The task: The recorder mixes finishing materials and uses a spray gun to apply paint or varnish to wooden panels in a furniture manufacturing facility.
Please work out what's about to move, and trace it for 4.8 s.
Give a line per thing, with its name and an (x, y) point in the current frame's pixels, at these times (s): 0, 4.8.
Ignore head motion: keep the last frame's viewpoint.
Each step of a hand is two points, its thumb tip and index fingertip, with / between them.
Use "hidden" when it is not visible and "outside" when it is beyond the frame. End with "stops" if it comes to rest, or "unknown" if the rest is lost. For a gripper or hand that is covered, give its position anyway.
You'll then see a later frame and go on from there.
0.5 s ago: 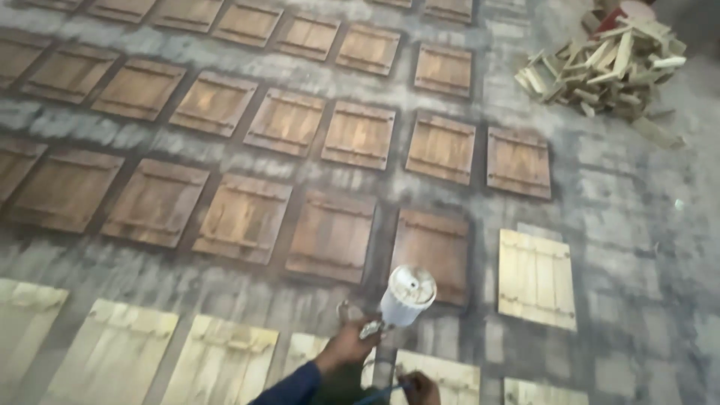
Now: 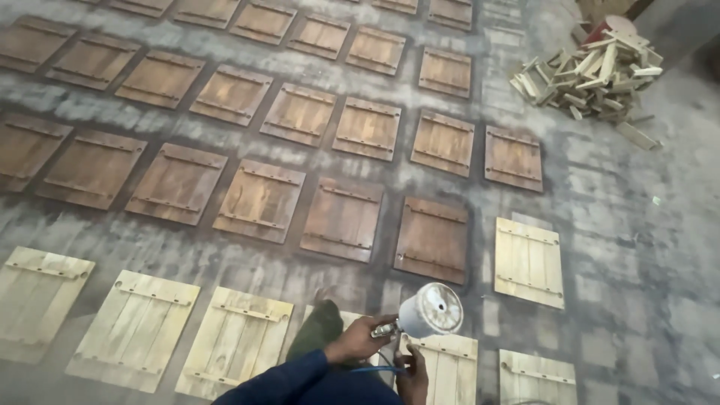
spray gun with white cup: (421, 316) (631, 381)
blue air hose: (377, 368) outside
left hand: (392, 337)/(398, 316) (606, 382)/(611, 368)
right hand: (396, 355)/(409, 344) outside

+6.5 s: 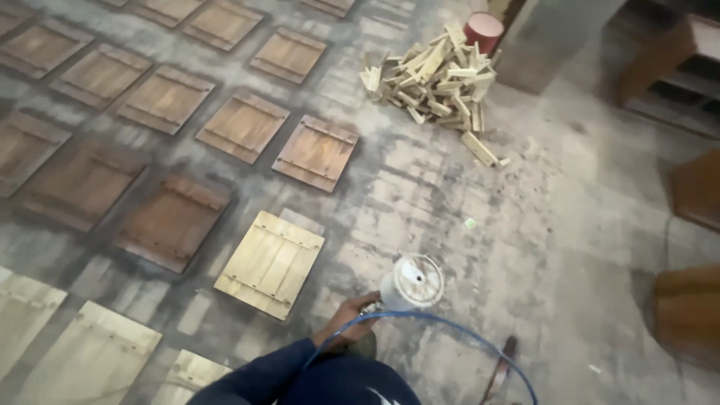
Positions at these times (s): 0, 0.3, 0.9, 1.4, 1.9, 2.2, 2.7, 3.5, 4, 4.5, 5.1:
spray gun with white cup: (405, 289) (396, 256) (401, 231) (386, 296) (354, 290) (351, 307) (350, 341) (343, 350) (337, 283) (322, 319) (314, 313)
blue air hose: hidden (404, 330) (452, 282) (491, 274) (456, 238) (456, 236) (447, 234) (442, 244) (444, 239) (425, 246) (404, 245)
left hand: (379, 316)/(384, 299) (390, 281)/(383, 269) (413, 250)/(402, 248) (409, 286)/(402, 289) (373, 277)/(369, 281) (367, 290)/(363, 296) (360, 314)/(357, 323) (348, 323)/(348, 329) (357, 273)/(352, 281) (337, 303)/(335, 309) (332, 294)/(328, 302)

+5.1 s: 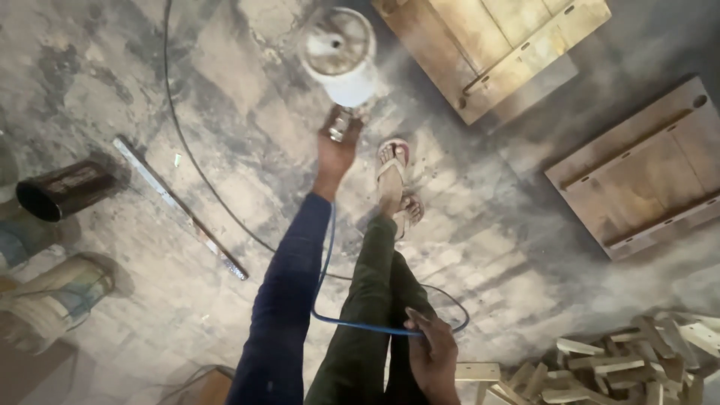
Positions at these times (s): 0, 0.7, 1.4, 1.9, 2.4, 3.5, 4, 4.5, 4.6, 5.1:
spray gun with white cup: (343, 71) (400, 80) (435, 79) (402, 31) (416, 12) outside outside (559, 12) (554, 1) outside
blue air hose: (366, 326) (377, 304) (378, 285) (384, 278) (405, 282) (447, 268) (462, 264) (475, 262) (476, 262) (473, 250)
left hand: (363, 123)/(355, 107) (403, 128)/(397, 112) (425, 127)/(418, 113) (400, 76)/(394, 61) (418, 69)/(415, 48) (483, 31)/(472, 20) (480, 18)/outside (547, 59)/(535, 41) (547, 56)/(536, 37) outside
right hand: (414, 329)/(413, 308) (427, 315)/(424, 296) (429, 299)/(429, 281) (441, 297)/(441, 278) (461, 298)/(458, 280) (509, 283)/(502, 268) (521, 279)/(514, 264) (527, 275)/(519, 261) stops

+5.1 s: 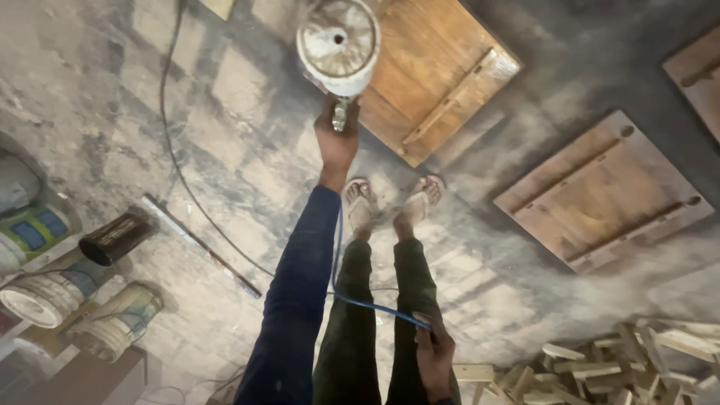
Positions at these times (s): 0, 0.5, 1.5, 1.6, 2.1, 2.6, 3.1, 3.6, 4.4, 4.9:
spray gun with white cup: (339, 60) (448, 128) (90, 119) (91, 83) outside outside outside outside (348, 5) outside
blue air hose: (377, 307) (385, 314) (117, 325) (96, 296) (18, 93) outside (16, 33) outside (80, 57) (102, 29)
left hand: (356, 103)/(348, 94) (431, 169)/(433, 152) (109, 166)/(110, 148) (106, 135)/(110, 118) outside outside outside outside (307, 28)/(323, 13) outside
right hand: (422, 325)/(418, 312) (420, 326)/(417, 313) (184, 313)/(177, 296) (160, 285)/(153, 268) (65, 100)/(58, 79) (32, 23)/(58, 26) (44, 45)/(67, 49) (17, 45)/(39, 47) (128, 86)/(142, 92) (136, 72)/(155, 78)

